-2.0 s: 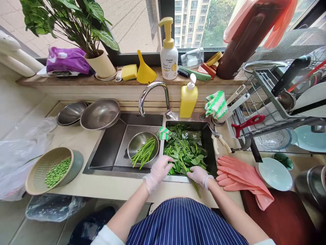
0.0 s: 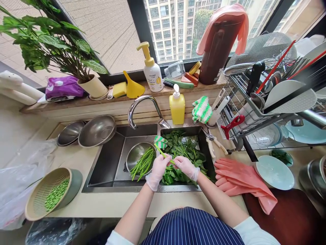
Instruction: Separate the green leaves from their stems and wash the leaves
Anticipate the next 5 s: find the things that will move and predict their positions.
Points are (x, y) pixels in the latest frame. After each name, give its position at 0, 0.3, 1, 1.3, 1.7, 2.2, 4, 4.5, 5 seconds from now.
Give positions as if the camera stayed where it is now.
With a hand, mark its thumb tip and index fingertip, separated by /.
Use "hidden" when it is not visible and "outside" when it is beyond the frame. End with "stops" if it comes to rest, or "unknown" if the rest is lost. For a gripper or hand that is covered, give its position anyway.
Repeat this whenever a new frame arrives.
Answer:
green vegetable stem: (167, 157) (167, 159) (165, 158) (166, 162) (161, 161) (164, 161) hidden hidden hidden
left hand: (172, 156)/(171, 158) (171, 156)/(170, 158) (168, 156)/(167, 156) (170, 161)/(170, 161) (164, 160)/(164, 159) (168, 159)/(168, 161) (178, 167)/(182, 162) (179, 175)/(179, 167) (177, 175)/(179, 167)
right hand: (173, 161)/(174, 166) (179, 154)/(178, 158) (175, 161)/(176, 167) (174, 157)/(175, 161) (174, 163)/(176, 167) (174, 168)/(172, 169) (186, 177)/(184, 169) (196, 166)/(192, 158) (199, 171)/(199, 165)

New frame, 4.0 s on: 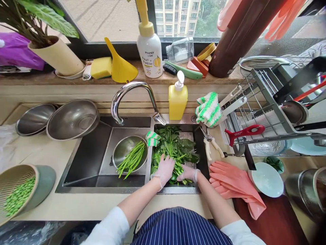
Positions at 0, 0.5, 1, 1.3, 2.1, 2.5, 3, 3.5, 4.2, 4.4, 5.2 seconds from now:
bunch of leafy greens: (174, 154) (180, 154) (175, 159) (181, 180) stops
green vegetable stem: hidden hidden hidden (189, 161) (165, 153) (167, 155) (165, 155) (163, 153) (157, 151) (158, 150) (159, 153)
left hand: (171, 167)/(175, 162) (171, 174)/(171, 164) (169, 178)/(171, 168) (180, 163)/(190, 156) (167, 153)/(168, 145) (173, 152)/(171, 154) (169, 157)/(170, 154) (165, 157)/(165, 156) (152, 145)/(152, 144) (167, 154)/(167, 150) (164, 150)/(162, 156)
right hand: (179, 178)/(177, 169) (193, 174)/(189, 162) (192, 172)/(193, 166) (194, 167)/(191, 162) (171, 160)/(168, 162) (179, 151)/(176, 155) (169, 161)/(166, 156) (168, 153)/(167, 155) (171, 158)/(170, 158) (172, 158)/(171, 160) unknown

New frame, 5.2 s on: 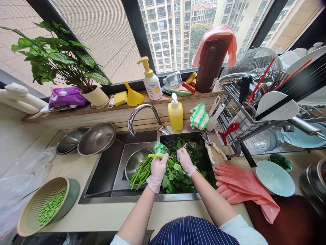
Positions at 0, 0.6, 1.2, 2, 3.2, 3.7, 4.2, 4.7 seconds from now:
green vegetable stem: (164, 157) (164, 159) (155, 154) (160, 155) (153, 158) (150, 159) (150, 161) (136, 162)
left hand: (168, 153)/(167, 159) (169, 155)/(168, 158) (154, 150)/(155, 151) (171, 159)/(168, 156) (161, 160)/(160, 156) (164, 160)/(162, 162) (169, 161)/(168, 163) (149, 165)/(149, 167)

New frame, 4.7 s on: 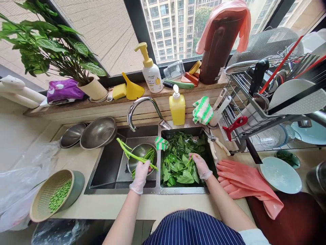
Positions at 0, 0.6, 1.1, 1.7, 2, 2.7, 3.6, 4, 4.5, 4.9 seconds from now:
green vegetable stem: (138, 157) (150, 155) (150, 155) (148, 157) hidden hidden hidden hidden hidden hidden
green vegetable stem: hidden hidden hidden hidden hidden (189, 148) (156, 147) (162, 145) (161, 148) (155, 158)
left hand: (150, 160)/(150, 162) (176, 165)/(178, 165) (173, 164)/(171, 168) (151, 162)/(149, 161) unknown
right hand: (192, 155)/(189, 155) (177, 163)/(175, 162) (177, 158)/(175, 160) (200, 171)/(201, 169) (202, 174)/(202, 174) (189, 151)/(188, 146) (192, 144)/(189, 146) (178, 155)/(176, 157) (176, 157)/(174, 161) (188, 148)/(183, 150)

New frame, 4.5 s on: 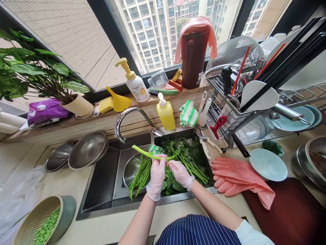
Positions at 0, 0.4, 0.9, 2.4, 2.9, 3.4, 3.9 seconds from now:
green vegetable stem: (154, 157) (148, 167) (149, 164) hidden hidden hidden hidden
green vegetable stem: hidden hidden hidden (168, 155) (168, 156) (164, 157) (144, 159)
left hand: (165, 158)/(165, 158) (157, 165)/(157, 164) (156, 166)/(156, 164) (174, 165)/(171, 162) (173, 166)/(171, 163) (171, 167)/(168, 166) (147, 165)/(149, 165)
right hand: (171, 163)/(168, 167) (182, 152)/(177, 155) (170, 161)/(171, 165) (171, 155)/(168, 158) (172, 165)/(172, 167) (176, 163)/(174, 161) unknown

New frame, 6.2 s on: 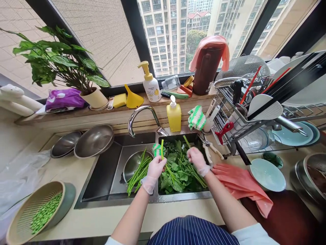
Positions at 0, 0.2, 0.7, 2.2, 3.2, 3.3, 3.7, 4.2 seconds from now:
green vegetable stem: (163, 155) (164, 157) (166, 160) (170, 158) (162, 159) (162, 159) (161, 162) (157, 159)
left hand: (167, 159)/(165, 163) (170, 158)/(168, 160) (170, 157)/(170, 162) (176, 159)/(173, 163) (166, 160)/(167, 159) (167, 160)/(167, 159) (171, 164)/(169, 166) (165, 158)/(162, 160)

